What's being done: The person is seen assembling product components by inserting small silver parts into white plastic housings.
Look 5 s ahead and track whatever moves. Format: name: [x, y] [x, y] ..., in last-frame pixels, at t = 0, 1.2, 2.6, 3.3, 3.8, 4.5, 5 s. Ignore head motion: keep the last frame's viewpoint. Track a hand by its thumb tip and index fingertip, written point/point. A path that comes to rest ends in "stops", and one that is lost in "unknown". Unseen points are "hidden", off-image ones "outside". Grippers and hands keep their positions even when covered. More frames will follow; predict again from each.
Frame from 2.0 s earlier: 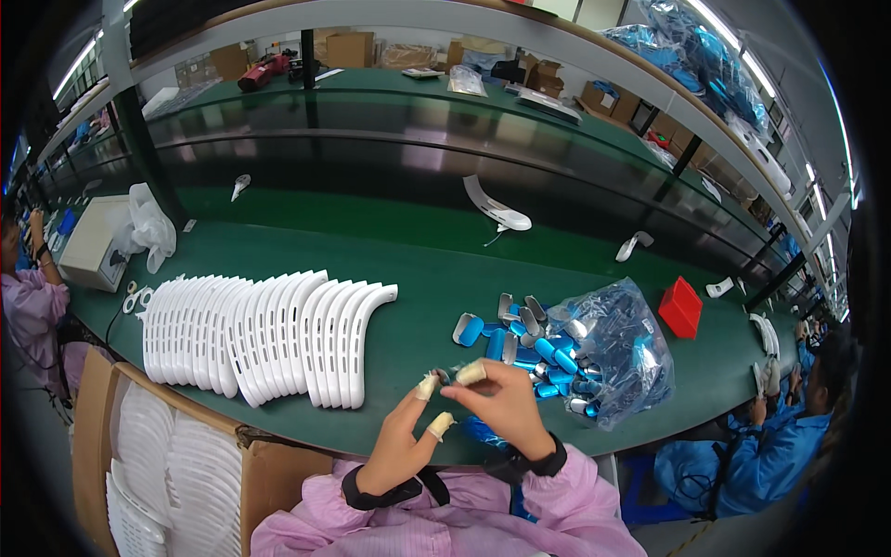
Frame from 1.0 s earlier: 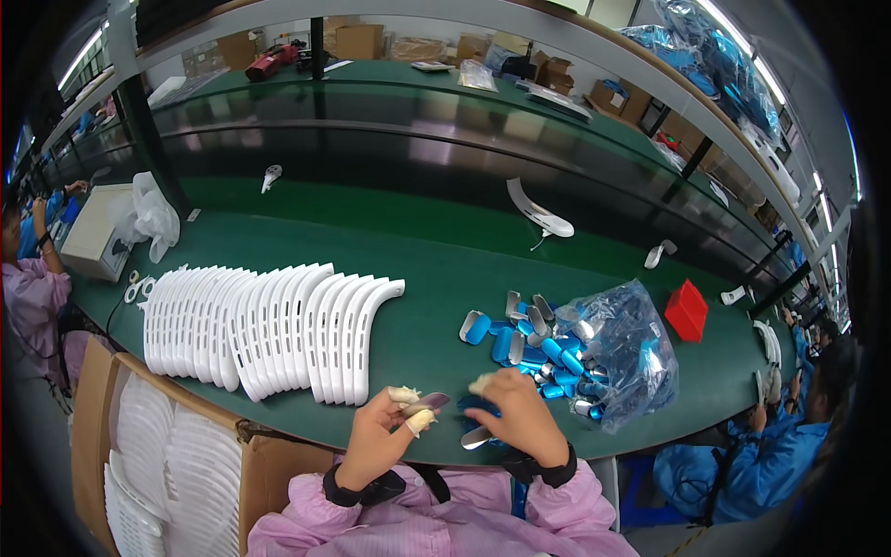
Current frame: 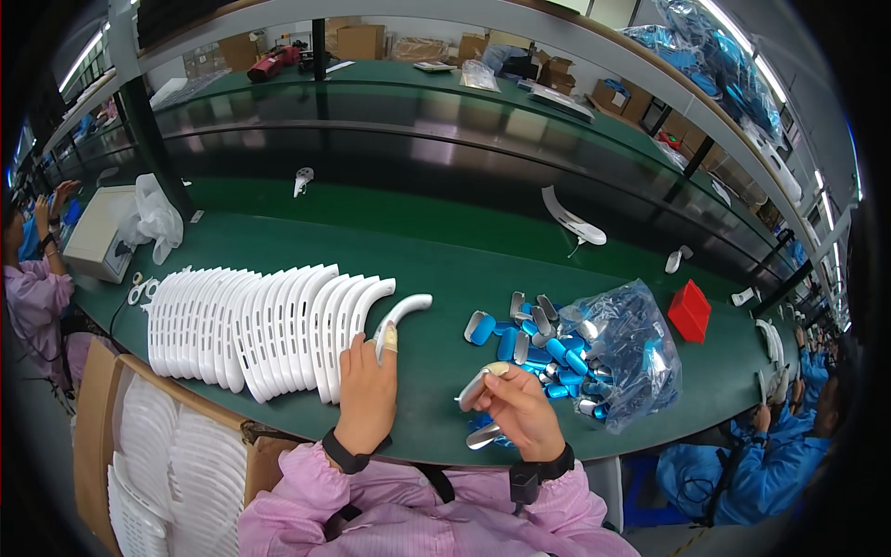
white curved plastic housing: [386, 331] [455, 398] [413, 355] [627, 237] stops
small silver oval insert: [473, 389] [465, 413] [414, 359] [564, 223] stops
small silver oval insert: [483, 436] hidden hidden [478, 439] [464, 413] [456, 415] [428, 408]
left hand: [382, 376]/[386, 330] [441, 436]/[439, 384] [412, 384]/[393, 341] [380, 377]/[373, 348] [464, 450]/[464, 410] [447, 427]/[448, 406] [439, 420]/[421, 384]
right hand: [491, 377]/[481, 379] [460, 415]/[460, 396] [441, 427]/[429, 394] [487, 441]/[484, 430] [465, 426]/[472, 420] [459, 438]/[471, 433] [482, 434]/[487, 411]

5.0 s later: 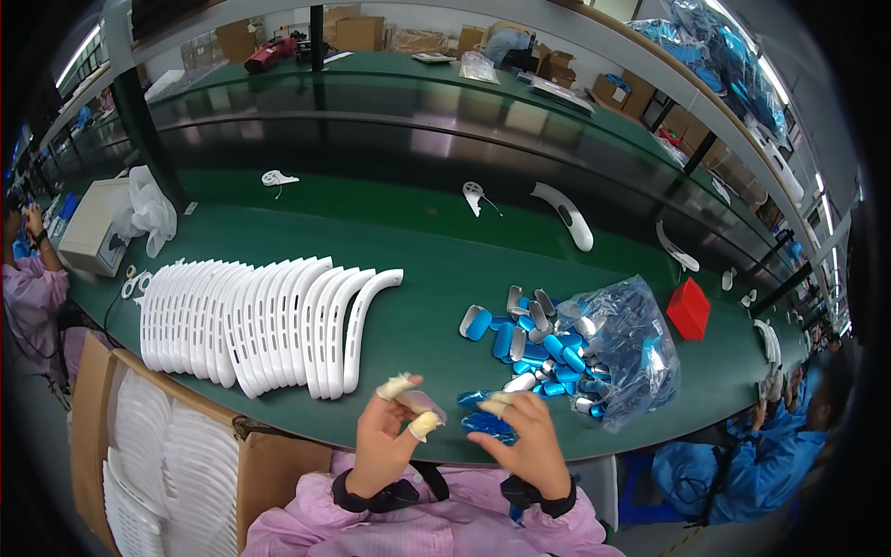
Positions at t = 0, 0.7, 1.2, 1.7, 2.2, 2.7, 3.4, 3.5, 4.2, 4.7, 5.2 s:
white curved plastic housing: [355, 324] [355, 324] [373, 325] [440, 377] [452, 390] [423, 333] [500, 204] stops
small silver oval insert: [422, 405] [464, 408] [471, 394] [449, 391] [456, 407] [426, 340] [498, 206] stops
small silver oval insert: hidden hidden hidden hidden hidden hidden [471, 323] [464, 324] [454, 410] [460, 419] [439, 411]
left hand: [434, 418]/[416, 380] [409, 401]/[416, 400] [374, 366]/[374, 321] [422, 435]/[417, 376] [440, 431]/[432, 392] [406, 388]/[397, 353] [363, 367]/[351, 339] [381, 381]/[373, 350] [449, 430]/[447, 401] [449, 445]/[456, 416] [429, 422]/[426, 408]
right hand: [477, 432]/[483, 409] [477, 402]/[468, 398] [486, 391]/[479, 372] [461, 393]/[457, 366] [461, 399]/[480, 357] [442, 409]/[436, 380] [483, 332]/[478, 321] [475, 333]/[476, 323] [456, 415]/[469, 393] [459, 434]/[470, 427] [486, 430]/[487, 416]

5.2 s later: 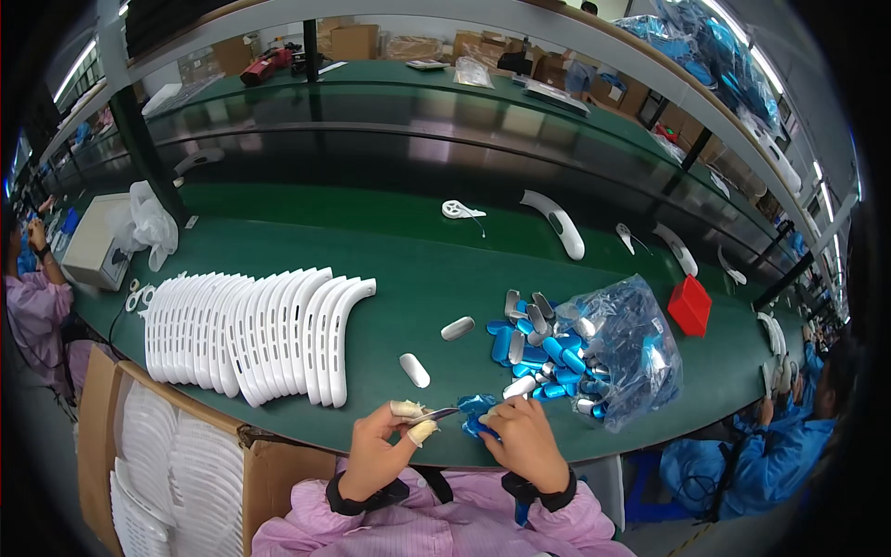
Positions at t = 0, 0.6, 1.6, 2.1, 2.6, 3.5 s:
white curved plastic housing: [338, 336] [338, 336] [436, 393] [442, 402] [439, 408] [554, 206]
small silver oval insert: [434, 415] [438, 444] [448, 406] [447, 417] [443, 417] [554, 209]
left hand: [428, 427]/[425, 412] [430, 466]/[426, 464] [421, 436]/[406, 368] [440, 447]/[431, 393] [438, 439]/[426, 394] [357, 381]/[336, 348]
right hand: [486, 433]/[487, 420] [456, 422]/[437, 424] [462, 403]/[456, 379] [453, 421]/[461, 387] [456, 408]/[465, 371] [410, 370]/[424, 364]

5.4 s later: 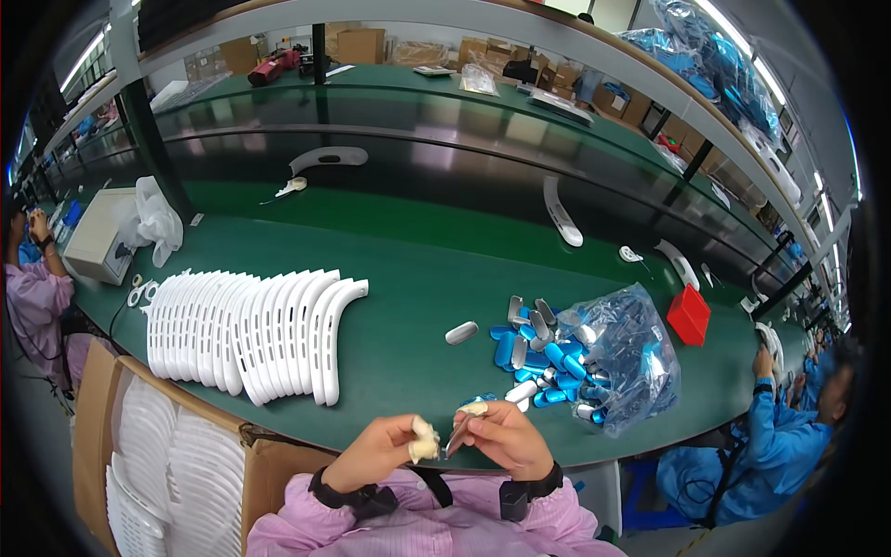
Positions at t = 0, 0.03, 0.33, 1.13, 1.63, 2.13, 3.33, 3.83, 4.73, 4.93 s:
white curved plastic housing: [330, 336] [330, 336] [332, 323] [444, 398] [442, 406] [442, 411] [495, 226] stops
small silver oval insert: [458, 433] [461, 430] [473, 414] [448, 424] [446, 427] [445, 429] [496, 225] stops
small silver oval insert: [461, 333] [461, 333] [461, 333] [461, 333] [461, 333] [461, 333] hidden [458, 377] [445, 421] [447, 419]
left hand: [418, 435]/[423, 435] [413, 426]/[417, 425] [341, 369]/[325, 337] [415, 425]/[421, 388] [438, 448]/[429, 393] [440, 448]/[427, 390] [397, 403]/[388, 370] [434, 423]/[423, 388] [451, 444]/[444, 400] [443, 436]/[447, 410]
right hand: [472, 421]/[455, 416] [475, 418]/[458, 413] [493, 402]/[480, 397] [457, 420]/[466, 409] [450, 428]/[454, 421] [457, 415]/[466, 386] [457, 349]/[457, 338] [453, 361]/[462, 357] [452, 421]/[457, 415] [456, 424]/[460, 415]

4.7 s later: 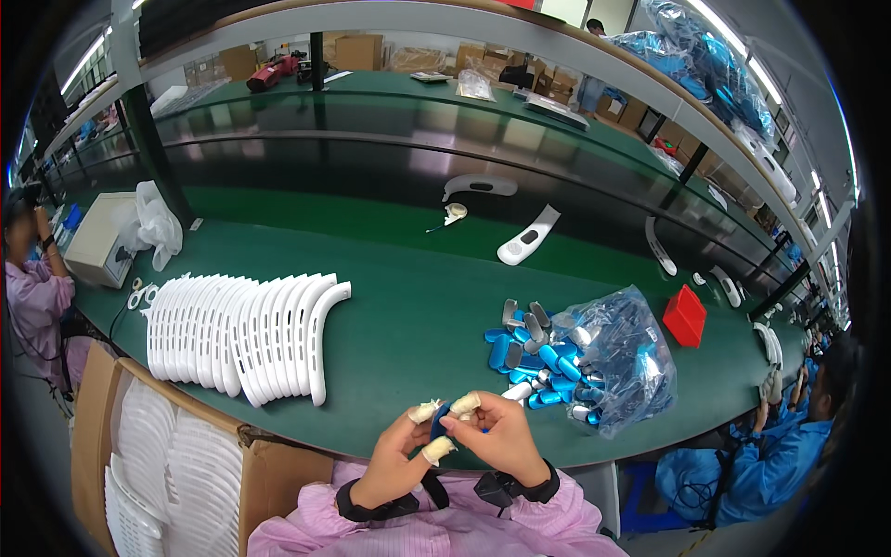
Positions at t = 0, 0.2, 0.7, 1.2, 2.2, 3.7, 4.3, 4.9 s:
white curved plastic housing: [316, 338] [316, 338] [316, 338] [316, 338] [316, 338] [425, 406] [424, 406] [392, 371]
small silver oval insert: [439, 422] [441, 420] [437, 421] [435, 397] [487, 400] [423, 419] [423, 416] [392, 378]
left hand: [446, 445]/[439, 402] [437, 437]/[442, 412] [430, 431]/[428, 418] [388, 407]/[382, 391] [356, 374]/[363, 364] [421, 449]/[416, 379] [423, 451]/[408, 376] [415, 406]/[385, 346]
right hand: [446, 422]/[451, 416] [450, 424]/[454, 416] [438, 432]/[442, 424] [503, 415]/[507, 410] [497, 392]/[487, 393] [438, 417]/[440, 403] [471, 399]/[480, 370] [418, 434]/[413, 401]

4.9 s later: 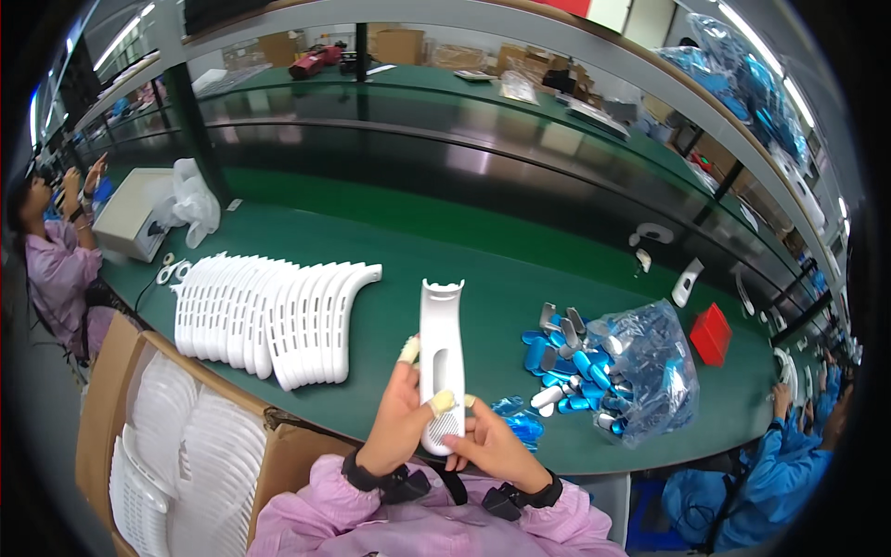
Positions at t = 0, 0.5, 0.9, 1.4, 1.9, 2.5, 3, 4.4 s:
white curved plastic housing: [443, 365] [570, 221] stops
row of white plastic housings: [265, 317] [274, 314] [302, 318] [345, 322] stops
small silver oval insert: [443, 372] [572, 220] stops
small silver oval insert: hidden hidden hidden hidden [541, 352] [495, 390] [478, 423] [497, 423]
left hand: [452, 401]/[426, 340] [201, 271]/[182, 268] [216, 293]/[206, 272] [320, 289]/[314, 258] [485, 428]/[496, 414] [482, 426]/[484, 389] [471, 451]/[479, 420] [484, 428]/[490, 418]
right hand: [450, 429]/[447, 396] [515, 282]/[513, 272] [537, 360]/[538, 344] [531, 367]/[539, 354] [534, 363]/[548, 358] [502, 403]/[504, 389] [472, 439]/[482, 434] [505, 437]/[507, 430]

